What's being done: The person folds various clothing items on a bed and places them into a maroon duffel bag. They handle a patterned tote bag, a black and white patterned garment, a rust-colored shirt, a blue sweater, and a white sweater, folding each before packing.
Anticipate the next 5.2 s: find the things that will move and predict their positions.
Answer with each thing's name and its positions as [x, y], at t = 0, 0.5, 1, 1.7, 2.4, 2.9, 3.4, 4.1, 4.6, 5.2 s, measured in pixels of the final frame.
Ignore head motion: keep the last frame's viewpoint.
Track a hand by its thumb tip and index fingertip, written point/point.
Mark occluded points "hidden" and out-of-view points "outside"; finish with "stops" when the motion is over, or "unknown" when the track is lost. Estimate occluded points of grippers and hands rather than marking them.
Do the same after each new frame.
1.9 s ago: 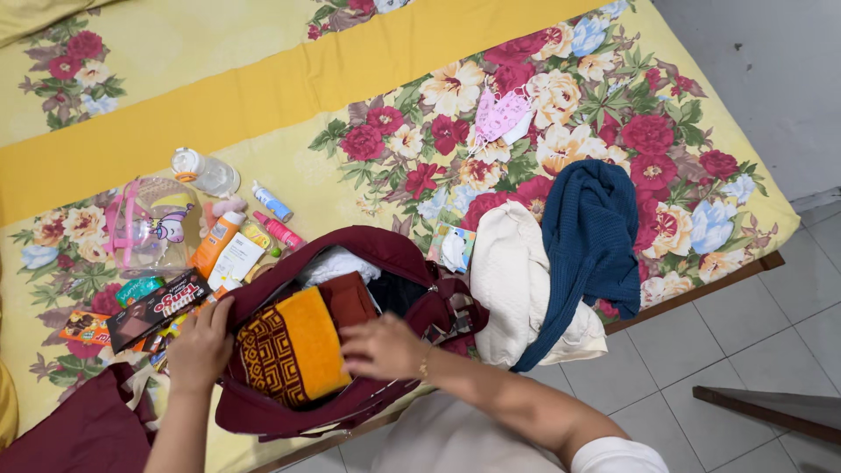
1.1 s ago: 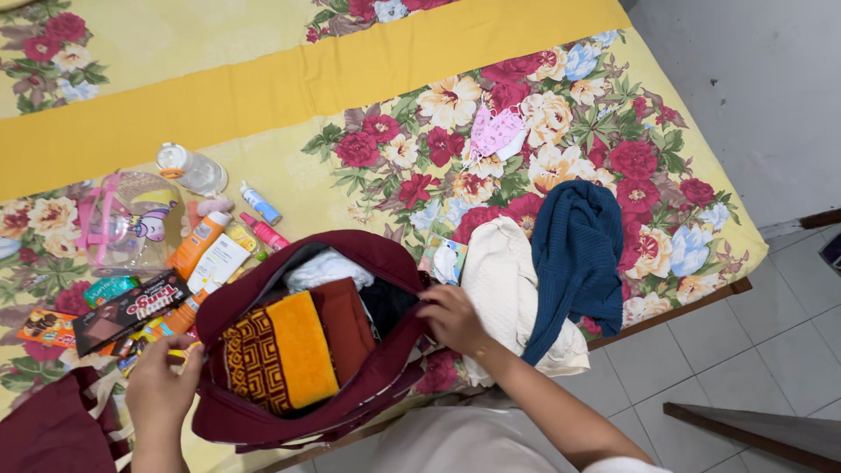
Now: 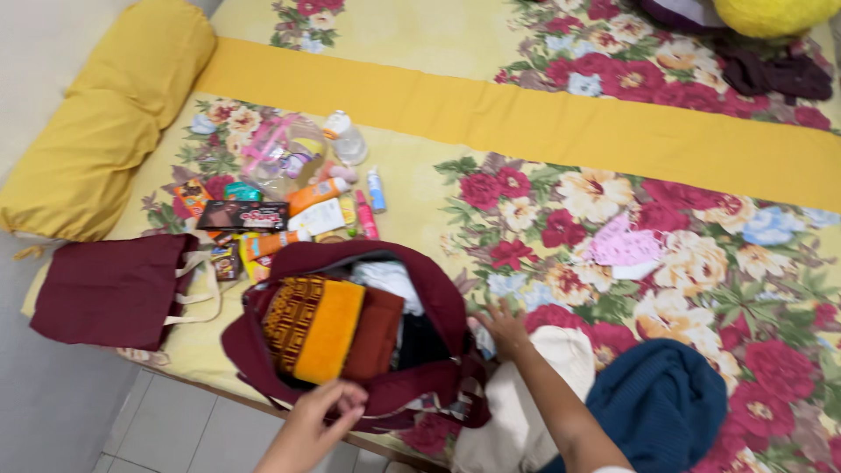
maroon duffel bag: [352, 335] [320, 325] [326, 326] [321, 323] [315, 308] [330, 323] [392, 295] [370, 297] [333, 311] [341, 317]
white and blue tissue pack: [482, 338] [431, 277] [348, 279] [326, 277] [333, 260] stops
left hand: [358, 412]/[357, 399] [338, 261]/[340, 241] [342, 254]/[343, 245] [333, 257]/[337, 252] [279, 359]/[271, 338] [298, 368]/[272, 356] [377, 341]/[347, 335] [323, 350]/[301, 349] [259, 336]/[243, 344] [271, 325]/[273, 331]
right hand: [495, 352]/[478, 312] [427, 312]/[467, 261] [364, 314]/[349, 276] [349, 293]/[327, 281] [419, 300]/[437, 267] [428, 271]/[429, 258] [507, 237]/[505, 228] [474, 262]/[465, 242] [411, 271]/[400, 259] [567, 370]/[570, 357]

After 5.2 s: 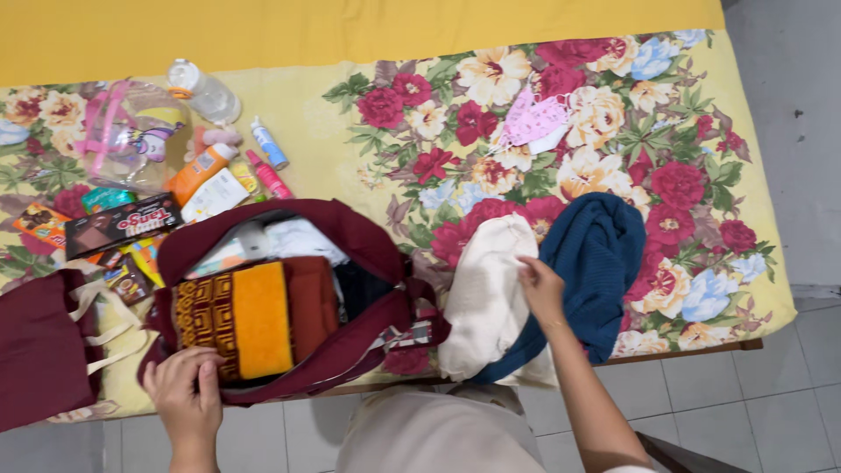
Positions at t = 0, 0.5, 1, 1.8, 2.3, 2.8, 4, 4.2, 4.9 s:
blue knit sweater: [590, 269] [571, 274] [639, 274] [490, 291] [554, 245] [614, 234] [686, 249] [671, 236] [626, 208]
cream white sweater: [488, 296] [488, 296] [488, 296] [499, 304] [673, 211] [652, 220] stops
left hand: [212, 359]/[218, 363] [465, 342]/[461, 338] [536, 270]/[555, 254] [435, 278]/[424, 249] [519, 231]/[500, 204] [543, 201]/[554, 183] [645, 210]/[639, 202] [622, 171]/[633, 177] [525, 126]/[560, 118]
right hand: [519, 270]/[519, 258] [592, 281]/[611, 275] [677, 279]/[668, 258] [499, 279]/[501, 276] [700, 201]/[716, 190] [677, 180]/[661, 167] [729, 158]/[759, 137] [727, 158]/[749, 129] [688, 188]/[621, 187]

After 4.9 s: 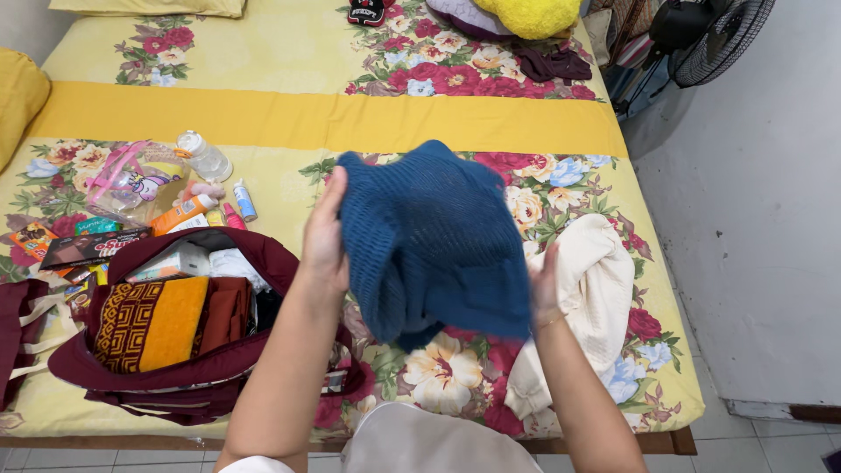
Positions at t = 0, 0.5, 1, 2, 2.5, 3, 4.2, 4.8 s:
blue knit sweater: [431, 247] [382, 264] [394, 256] [404, 81] [418, 268] [410, 307] stops
left hand: [339, 171]/[367, 170] [295, 174]/[340, 175] [291, 184]/[335, 181] [230, 35]/[246, 19] [351, 349]/[352, 351] [354, 413]/[348, 404] [368, 277]/[357, 267] [356, 287]/[348, 286]
right hand: [532, 259]/[486, 254] [507, 283]/[444, 287] [515, 259]/[454, 246] [582, 50]/[610, 19] [500, 318]/[503, 305] [493, 377]/[492, 362] [444, 234]/[456, 227] [457, 240]/[456, 234]

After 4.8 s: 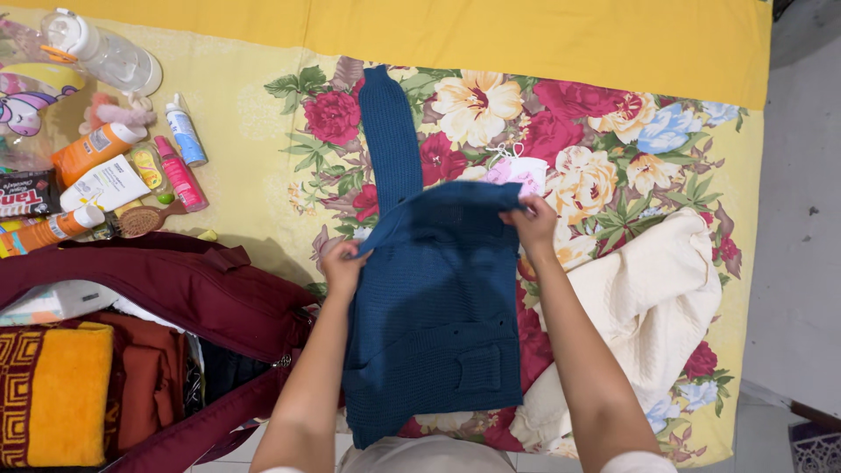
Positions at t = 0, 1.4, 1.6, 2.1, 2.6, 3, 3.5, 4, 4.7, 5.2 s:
blue knit sweater: [436, 302] [424, 333] [428, 314] [426, 309] [428, 310] [424, 308] [427, 313] [427, 310] [432, 307] [423, 325]
left hand: [367, 255]/[357, 257] [361, 425]/[364, 443] [352, 356]/[362, 380] [349, 370]/[345, 358] [353, 364]/[346, 351] [336, 348]/[337, 338] [353, 388]/[340, 360] [342, 373]/[340, 365] [374, 249]/[357, 232] [350, 295]/[350, 285]
right hand: [514, 214]/[516, 205] [510, 398]/[506, 394] [519, 354]/[517, 345] [385, 394]/[393, 371] [391, 361]/[394, 364] [387, 361]/[390, 361] [523, 342]/[534, 330] [525, 329]/[533, 324] [496, 272]/[499, 248] [519, 317]/[512, 300]

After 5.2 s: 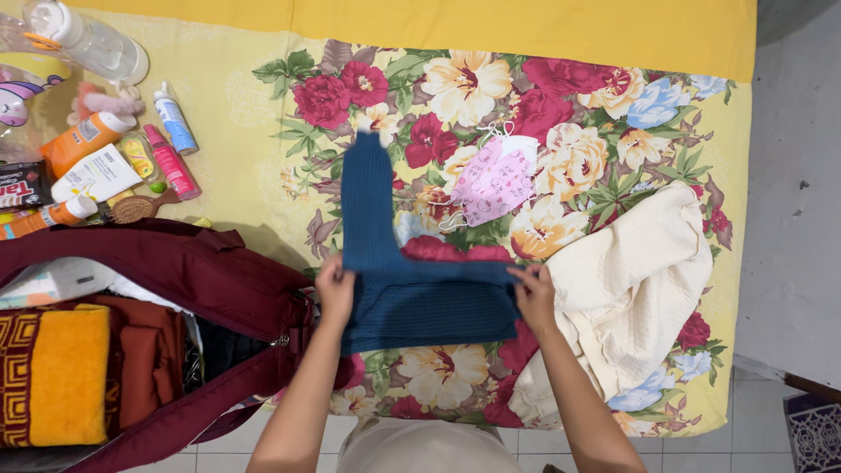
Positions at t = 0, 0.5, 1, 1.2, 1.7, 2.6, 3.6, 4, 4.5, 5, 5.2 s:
maroon duffel bag: [134, 344] [134, 344] [134, 344] [134, 344] [134, 344] [134, 344] [134, 344] [134, 344] [134, 344] [120, 336] [101, 345]
blue knit sweater: [423, 296] [417, 300] [424, 305] [432, 313] [434, 315] [450, 329] outside [121, 377] [122, 372] [106, 377] [110, 373]
left hand: [351, 269]/[351, 260] [356, 312]/[357, 298] [363, 312]/[361, 299] [361, 311]/[360, 301] [452, 362]/[448, 321] [419, 333]/[399, 318] outside/[316, 435] [113, 393]/[132, 341] [178, 423]/[125, 344] [188, 415]/[200, 314] [193, 406]/[194, 308]
right hand: [516, 285]/[509, 268] [409, 233]/[420, 221] [465, 267]/[461, 253] [494, 300]/[488, 292] [496, 308]/[503, 300] [469, 327]/[499, 298] [414, 420]/[383, 389] [183, 365]/[203, 311] [266, 279]/[249, 266] [257, 344]/[249, 320] [208, 436]/[193, 420]

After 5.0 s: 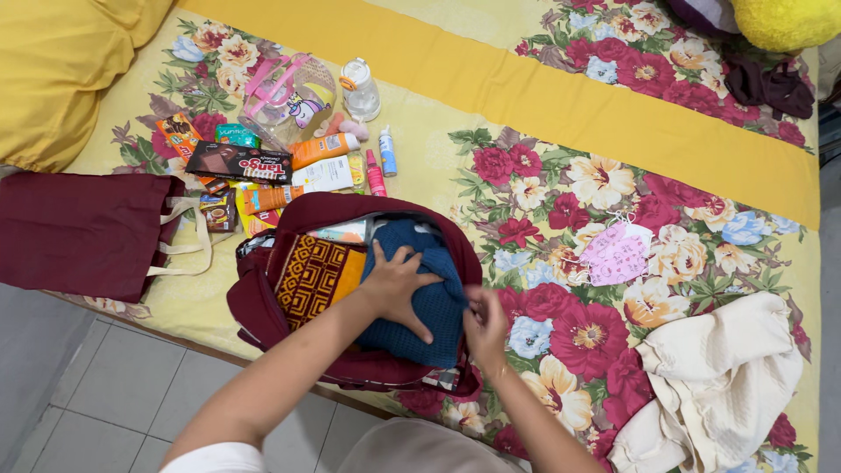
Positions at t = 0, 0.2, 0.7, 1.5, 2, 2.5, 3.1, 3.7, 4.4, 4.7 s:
cream white sweater: [715, 381] [715, 381] [715, 381] [715, 381] [715, 381] [715, 381] [715, 381] [711, 384] [682, 409] [641, 434]
left hand: [426, 345]/[439, 280] [422, 343]/[440, 273] [422, 340]/[439, 271] [420, 332]/[441, 267] [430, 332]/[447, 282] [427, 329]/[447, 273] [424, 310]/[416, 247] [558, 376]/[549, 340] [657, 409]/[652, 370] [701, 467]/[698, 460]
right hand: [463, 313]/[466, 294] [433, 367]/[434, 347] [380, 396]/[382, 356] [391, 373]/[390, 360] [439, 331]/[442, 332] [462, 254]/[468, 235] [467, 327]/[499, 274] [680, 418]/[709, 420] [749, 437]/[733, 399] [736, 425]/[726, 382]

